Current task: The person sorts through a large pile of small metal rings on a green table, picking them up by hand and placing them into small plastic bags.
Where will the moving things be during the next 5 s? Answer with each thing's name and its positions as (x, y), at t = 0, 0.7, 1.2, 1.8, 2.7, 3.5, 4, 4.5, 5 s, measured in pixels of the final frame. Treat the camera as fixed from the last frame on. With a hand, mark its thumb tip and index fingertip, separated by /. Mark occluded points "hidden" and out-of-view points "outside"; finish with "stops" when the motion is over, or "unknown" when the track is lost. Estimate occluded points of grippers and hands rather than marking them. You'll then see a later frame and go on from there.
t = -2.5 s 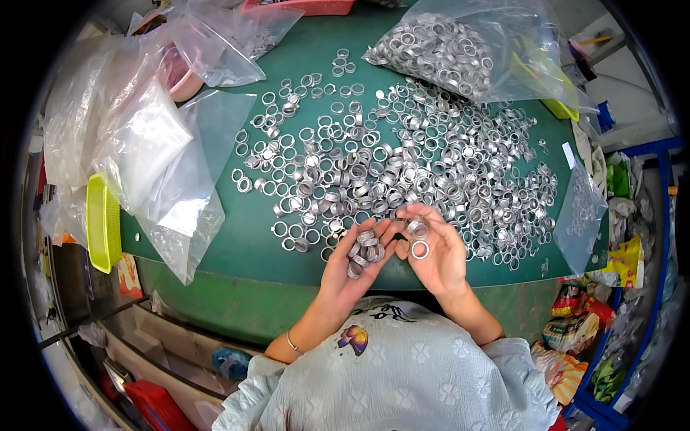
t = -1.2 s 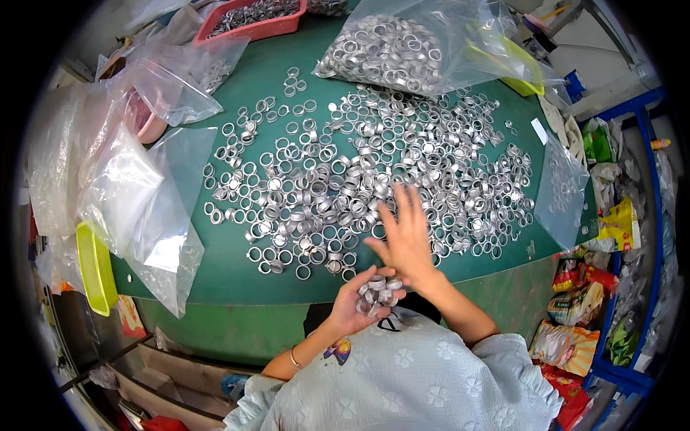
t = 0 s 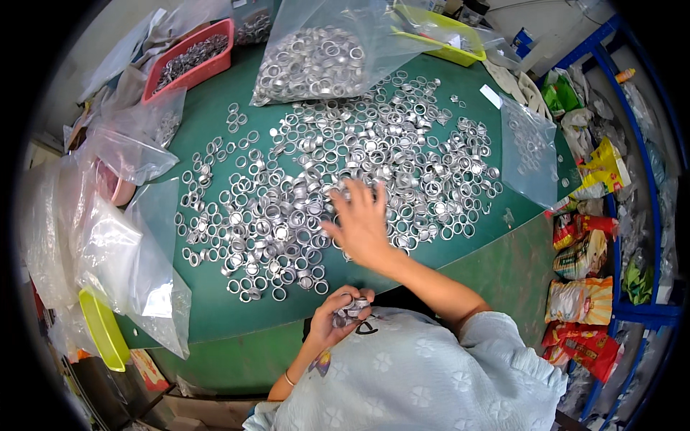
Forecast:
handful of metal rings: (350, 312) (353, 315) (352, 314) (359, 312) (354, 317) (360, 314) (362, 311) (373, 283) (384, 266)
silver metal ring: hidden hidden hidden hidden hidden hidden (424, 179) (423, 208) (418, 226)
left hand: (344, 298)/(355, 295) (346, 297)/(359, 299) (346, 294)/(362, 294) (355, 293)/(372, 291) (349, 290)/(368, 298) (352, 289)/(378, 297) (357, 286)/(377, 296) (360, 256)/(388, 256) (365, 240)/(393, 236)
right hand: (325, 224)/(335, 195) (416, 175)/(422, 159) (324, 251)/(319, 227) (376, 210)/(374, 200) (394, 202)/(387, 208) (413, 161)/(413, 155) (434, 177)/(418, 167) (421, 211)/(417, 201) (418, 234)/(415, 219)

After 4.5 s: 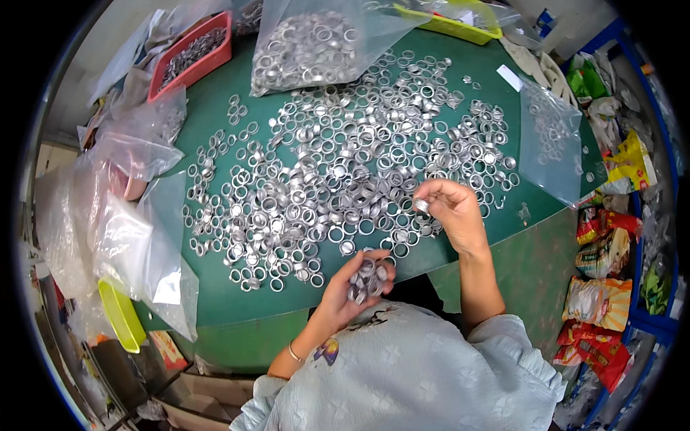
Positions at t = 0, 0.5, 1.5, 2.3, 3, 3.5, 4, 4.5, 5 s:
handful of metal rings: (368, 280) (381, 263) (383, 275) (394, 273) (389, 273) (388, 270) stops
silver metal ring: (422, 205) (417, 223) hidden hidden hidden hidden hidden hidden hidden
small stack of metal rings: hidden hidden hidden hidden (432, 99) (461, 128) (435, 87) (461, 85) (443, 88)
left hand: (355, 252)/(386, 253) (362, 235)/(392, 231) (378, 257)/(391, 255) (393, 253)/(405, 258) (385, 254)/(400, 254) unknown
right hand: (419, 207)/(416, 196) (415, 232)/(414, 215) (458, 13)/(447, 5) (404, 232)/(393, 204) (427, 107)/(428, 97) (475, 121)/(452, 122) (433, 93)/(433, 87) (453, 64)/(446, 70) (436, 95)/(436, 92)

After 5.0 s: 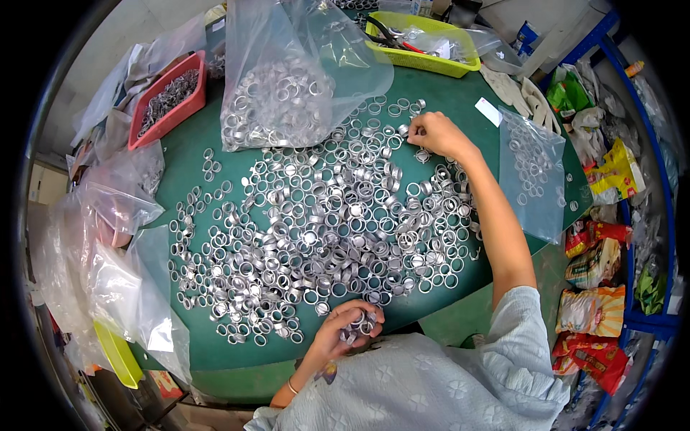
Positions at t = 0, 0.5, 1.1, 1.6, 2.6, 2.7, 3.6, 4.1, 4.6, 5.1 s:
small stack of metal rings: (419, 131) (393, 138) (396, 175) (396, 176) (395, 179) (396, 181) (380, 210) (384, 212) (410, 184) (339, 21)
right hand: (411, 140)/(412, 136) (396, 142)/(388, 136) (415, 193)/(393, 186) (367, 159)/(369, 155) (396, 161)/(385, 164) (398, 164)/(382, 165) (392, 224)/(365, 192) (387, 229)/(371, 191) (422, 179)/(403, 169) (319, 37)/(326, 24)

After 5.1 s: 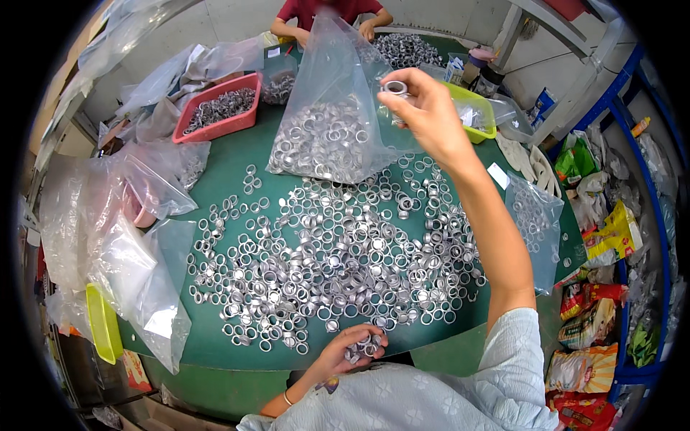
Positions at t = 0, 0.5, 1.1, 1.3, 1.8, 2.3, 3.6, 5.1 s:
small stack of metal rings: (396, 89) (449, 112) hidden hidden hidden hidden hidden hidden
small bunch of metal rings: hidden hidden hidden (406, 215) (418, 185) (437, 130) (418, 223) hidden
right hand: (381, 100)/(385, 89) (447, 93)/(431, 84) (421, 197)/(424, 195) (409, 211)/(417, 206) (398, 207)/(408, 196) (436, 136)/(425, 126) (428, 221)/(412, 212) (426, 291)/(425, 279)

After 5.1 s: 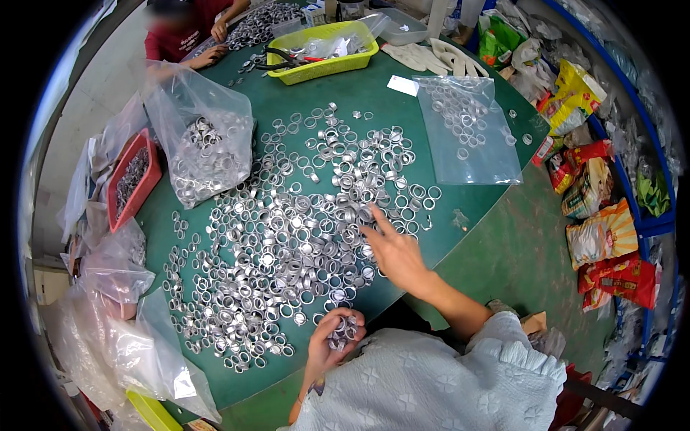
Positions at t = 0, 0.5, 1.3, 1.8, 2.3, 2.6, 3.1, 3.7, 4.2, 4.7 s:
handful of metal rings: (343, 332) (346, 334) (347, 334) (347, 334) (345, 335) (342, 340) (344, 347) (343, 353) (342, 355) hidden
small bunch of metal rings: hidden hidden hidden hidden hidden hidden hidden hidden (367, 255) (357, 270)
left hand: (331, 319)/(347, 312) (337, 320)/(351, 314) (338, 319)/(353, 313) (339, 319)/(355, 313) (336, 320)/(353, 316) (334, 324)/(350, 319) (335, 331)/(351, 326) (334, 338)/(351, 332) (334, 340)/(351, 334) unknown
right hand: (375, 241)/(368, 230) (378, 203)/(368, 183) (338, 241)/(321, 235) (346, 255)/(325, 243) (366, 267)/(344, 264) (372, 233)/(357, 227) (342, 233)/(338, 220) (336, 238)/(336, 231) (353, 265)/(353, 261) (359, 258)/(338, 259)

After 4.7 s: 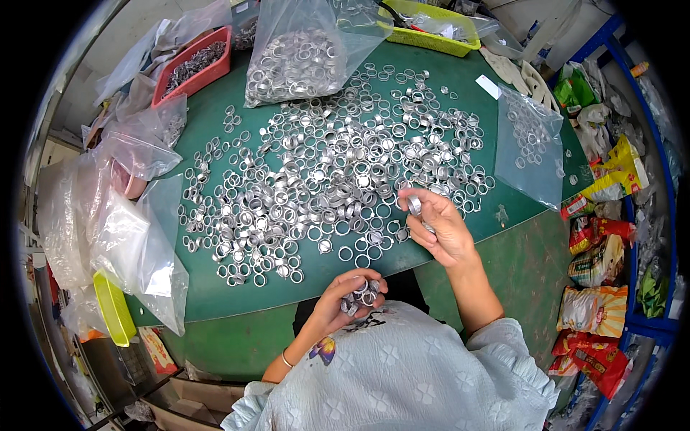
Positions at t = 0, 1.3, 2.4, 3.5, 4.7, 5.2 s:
handful of metal rings: hidden (359, 296) (364, 299) (352, 298) (355, 301) (360, 311)
small bunch of metal rings: (417, 210) (372, 179) hidden (357, 206) hidden hidden
right hand: (425, 199)/(402, 193) (364, 184)/(366, 178) (340, 216)/(339, 199) (348, 202)/(343, 202) (324, 201)/(328, 191) (315, 209)/(318, 203)

